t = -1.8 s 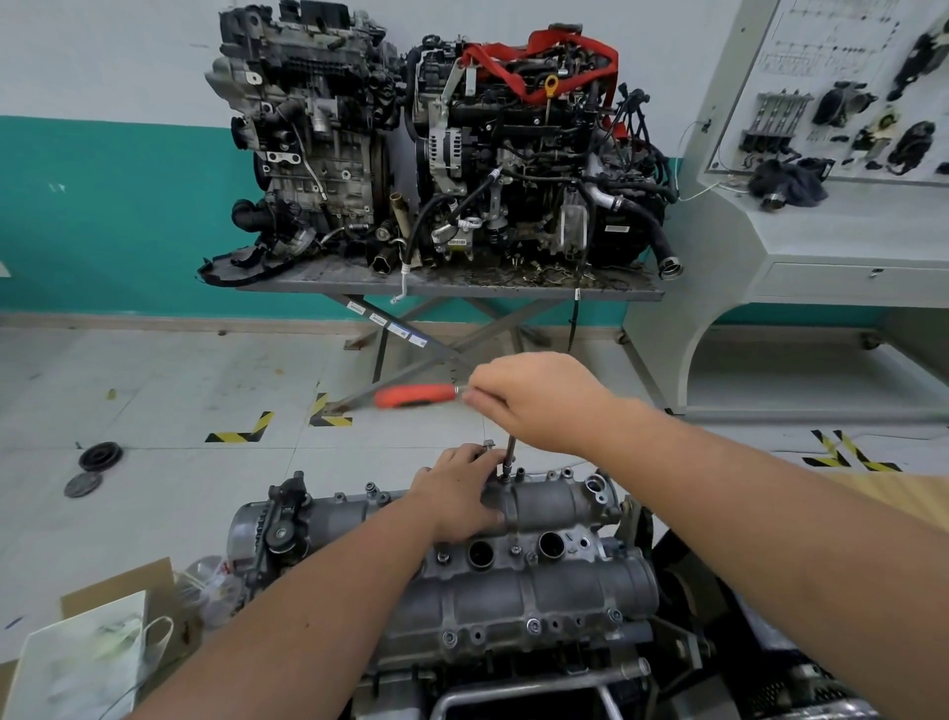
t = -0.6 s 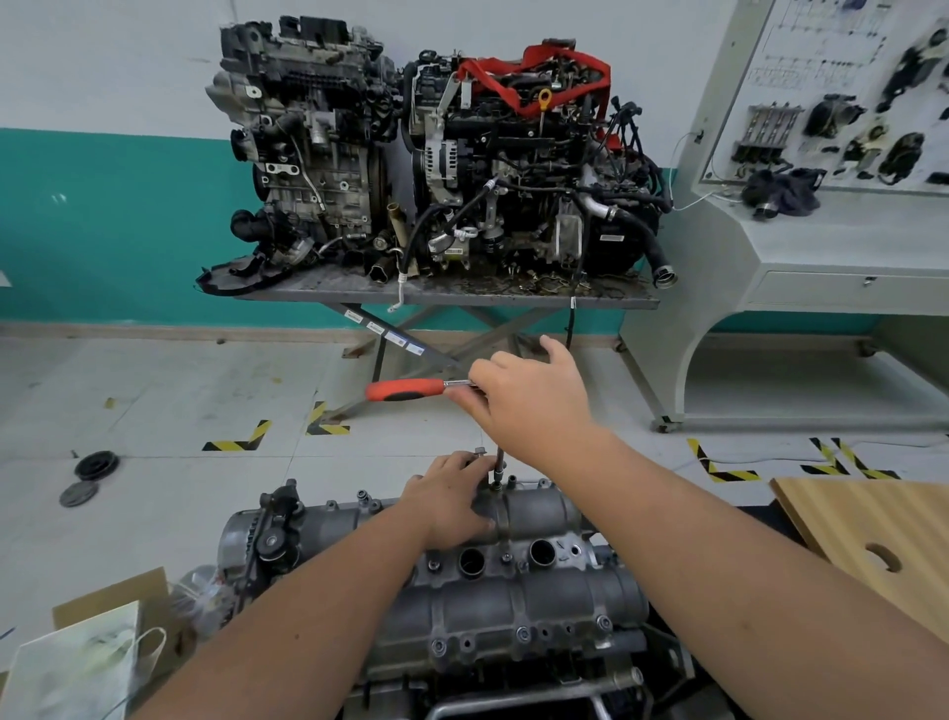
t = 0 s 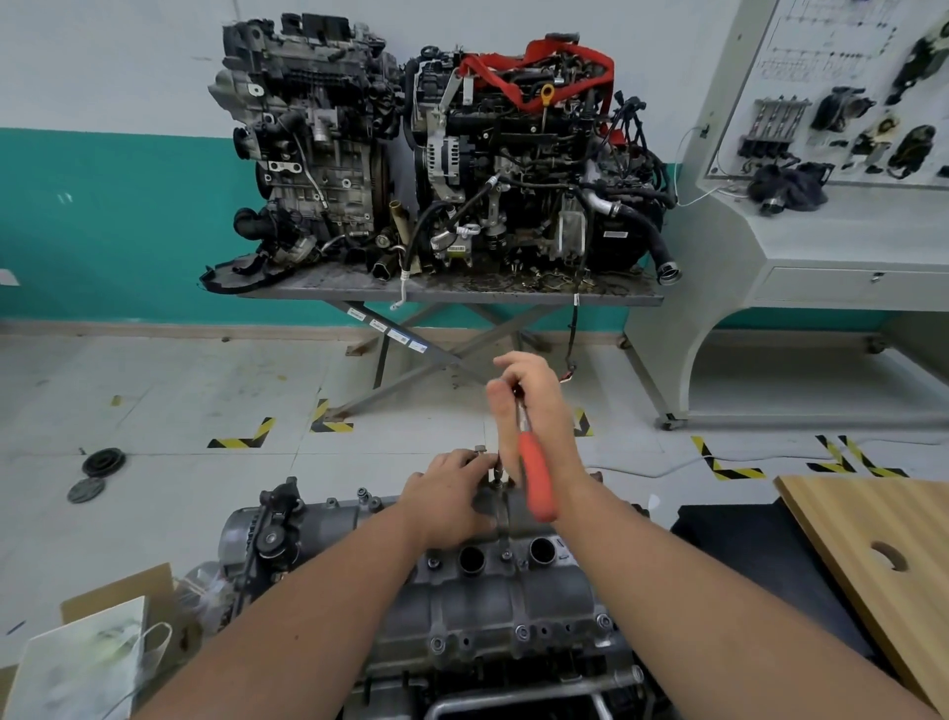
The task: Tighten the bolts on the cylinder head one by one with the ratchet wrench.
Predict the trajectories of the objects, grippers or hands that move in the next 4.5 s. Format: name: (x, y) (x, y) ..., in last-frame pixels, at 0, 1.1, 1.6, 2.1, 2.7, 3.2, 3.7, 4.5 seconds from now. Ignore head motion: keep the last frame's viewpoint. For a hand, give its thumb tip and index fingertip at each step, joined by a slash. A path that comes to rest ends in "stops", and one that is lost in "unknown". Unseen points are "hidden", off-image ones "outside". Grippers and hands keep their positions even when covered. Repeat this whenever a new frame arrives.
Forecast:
red-handled ratchet wrench with extension bar: (526, 430) (493, 342) (494, 347) (495, 353) (494, 345) (485, 351) (559, 376) (481, 405)
left hand: (495, 523)/(495, 462) (494, 521)/(492, 451) (494, 519)/(494, 450) (494, 520)/(493, 450) (496, 521)/(493, 450) (495, 520)/(492, 450) (508, 451)/(489, 396) (497, 377)/(514, 378)
right hand: (491, 378)/(491, 386) (481, 355)/(479, 360) (508, 368)/(476, 360) (502, 372)/(475, 359) (507, 363)/(473, 354) (497, 374)/(470, 361) (520, 362)/(514, 348) (494, 437)/(492, 452)

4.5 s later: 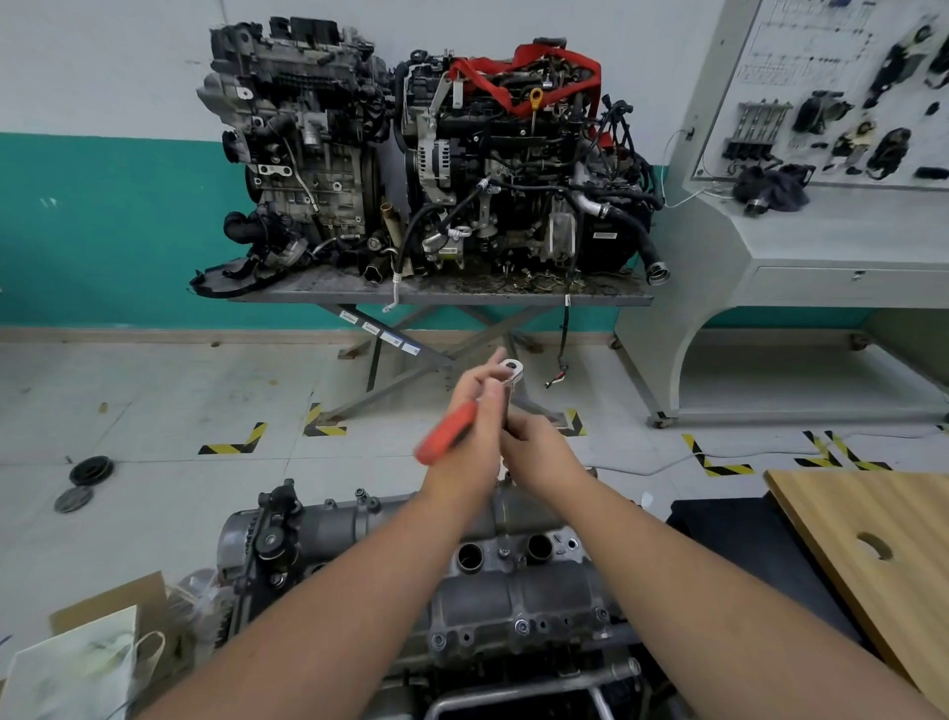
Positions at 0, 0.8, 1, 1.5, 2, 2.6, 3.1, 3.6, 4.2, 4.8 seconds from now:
red-handled ratchet wrench with extension bar: (477, 404) (459, 360) (475, 338) (558, 411) (480, 409) (473, 352) (550, 404) (452, 399) (475, 347) (509, 427)
left hand: (493, 375)/(510, 376) (492, 377)/(495, 365) (499, 356)/(507, 365) (574, 407)/(525, 403) (515, 354)/(527, 341) (494, 353)/(505, 368) (566, 396)/(527, 400) (474, 355)/(512, 353) (499, 361)/(510, 382) (547, 407)/(535, 373)
right hand: (491, 435)/(489, 450) (485, 460)/(499, 481) (484, 461)/(497, 480) (487, 463)/(499, 479) (499, 466)/(498, 480) (484, 465)/(507, 482) (487, 460)/(490, 464) (492, 466)/(507, 481) (483, 467)/(500, 480) (496, 456)/(493, 457)

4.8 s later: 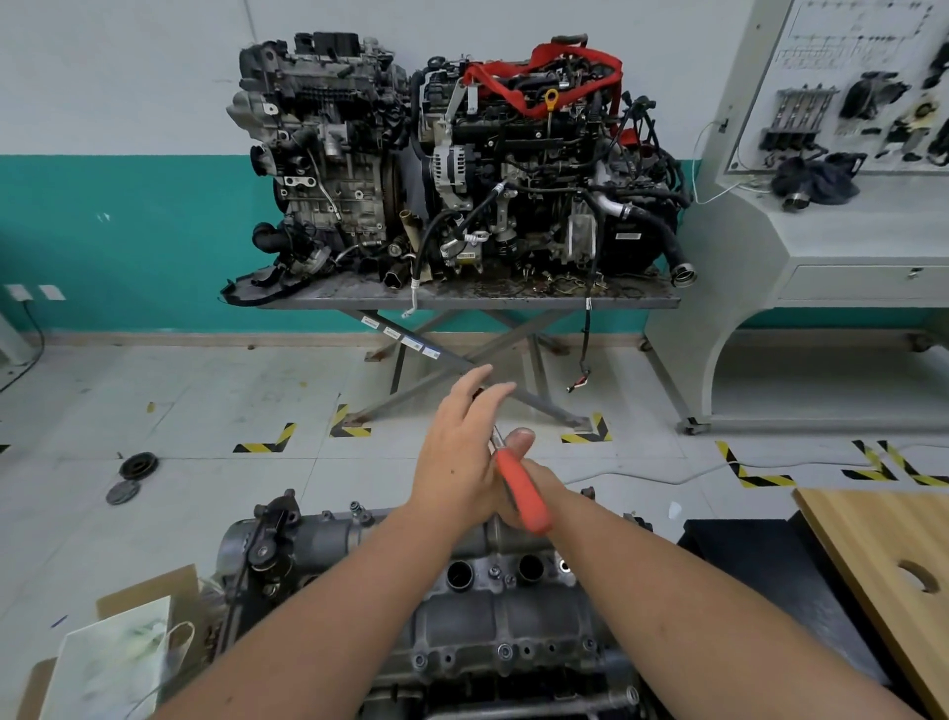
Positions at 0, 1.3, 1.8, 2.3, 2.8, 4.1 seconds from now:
red-handled ratchet wrench with extension bar: (498, 445) (522, 376) (495, 453) (441, 387) (504, 366) (440, 393)
left hand: (525, 431)/(518, 394) (509, 378)/(490, 392) (521, 424)/(510, 375) (467, 384)/(495, 402) (498, 378)/(515, 388) (472, 377)/(504, 398)
right hand: (489, 473)/(489, 472) (478, 484)/(499, 497) (487, 476)/(485, 490) (477, 485)/(500, 496) stops

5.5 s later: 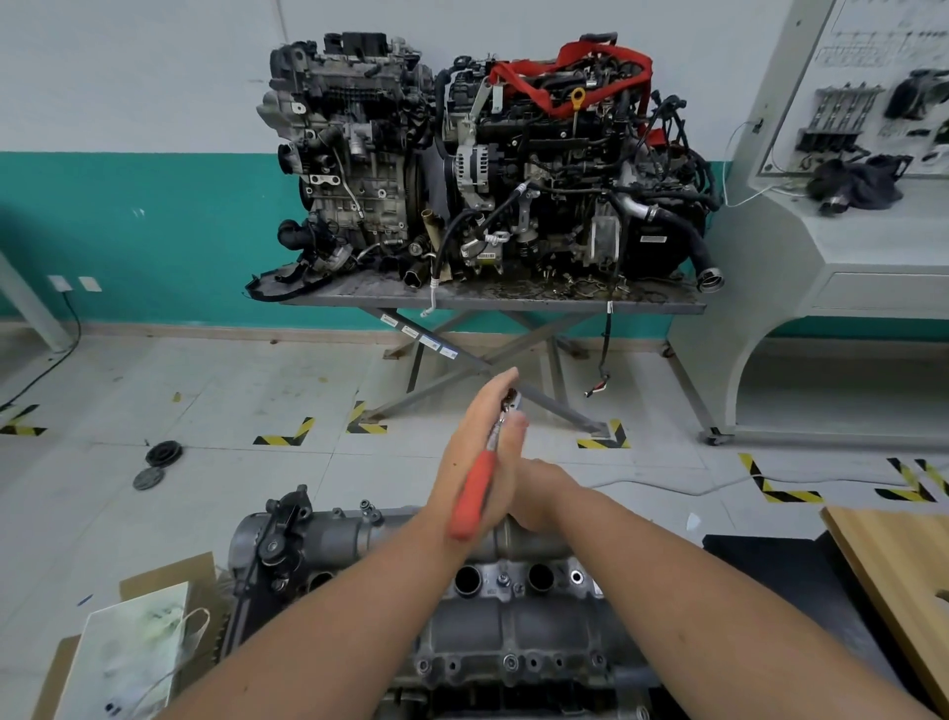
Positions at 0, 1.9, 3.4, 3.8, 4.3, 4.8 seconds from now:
red-handled ratchet wrench with extension bar: (491, 445) (448, 423) (490, 452) (455, 386) (511, 369) (503, 438)
left hand: (522, 405)/(531, 369) (469, 375)/(502, 364) (512, 410)/(514, 378) (483, 379)/(504, 390) (509, 376)/(512, 399) (532, 411)/(508, 371)
right hand: (497, 484)/(500, 489) (488, 488)/(508, 500) (500, 504)/(502, 500) (487, 494)/(506, 494) (486, 493)/(502, 494) (499, 495)/(495, 492)

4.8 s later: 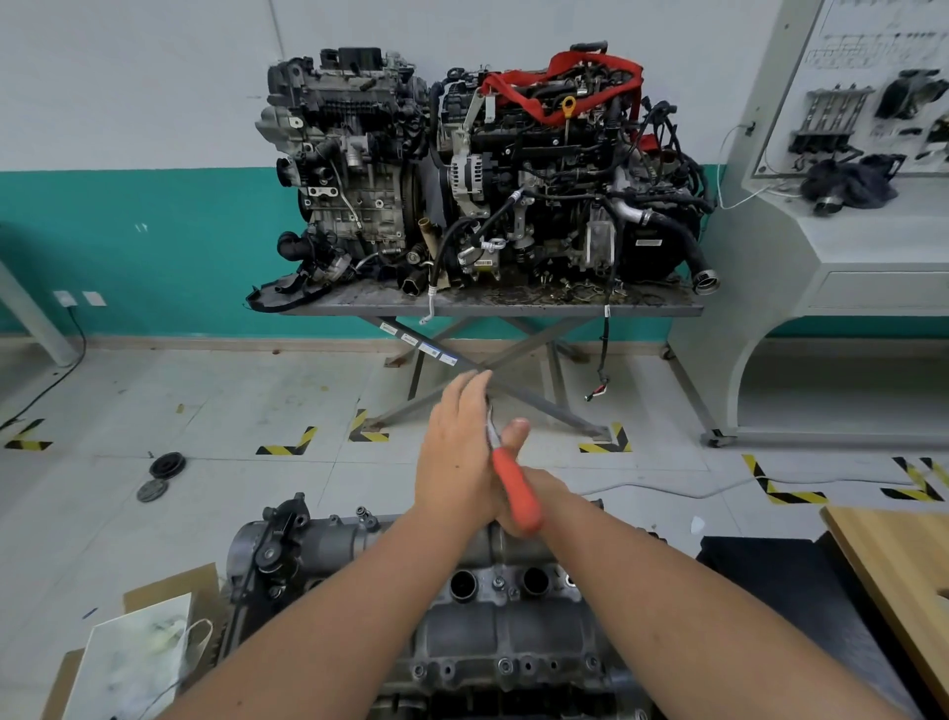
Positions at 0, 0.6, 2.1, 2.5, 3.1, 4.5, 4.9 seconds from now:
red-handled ratchet wrench with extension bar: (495, 442) (452, 389) (450, 386) (511, 385) (424, 434) (469, 447) (440, 395)
left hand: (520, 415)/(498, 376) (473, 390)/(494, 400) (471, 393)/(492, 398) (508, 392)/(491, 417) (444, 394)/(482, 389) (490, 409)/(494, 379) (464, 390)/(490, 406)

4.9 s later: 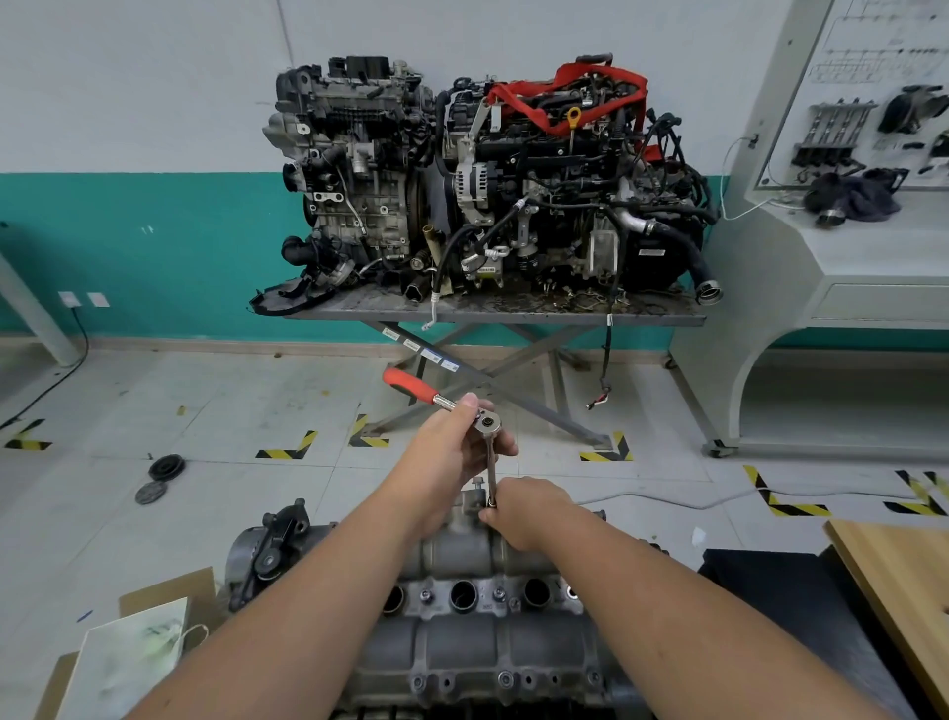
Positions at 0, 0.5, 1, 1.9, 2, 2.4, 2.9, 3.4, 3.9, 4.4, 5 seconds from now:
red-handled ratchet wrench with extension bar: (443, 402) (480, 384) (527, 401) (434, 409) (439, 409) (457, 389) (524, 461) (416, 422) (441, 404) (530, 431) (424, 418)
left hand: (467, 398)/(494, 415) (480, 396)/(503, 403) (538, 411)/(519, 430) (452, 397)/(487, 408) (464, 405)/(493, 413) (469, 400)/(483, 408) (538, 438)/(499, 444) (437, 401)/(482, 412) (466, 409)/(482, 409) (525, 425)/(492, 433) (445, 398)/(474, 412)

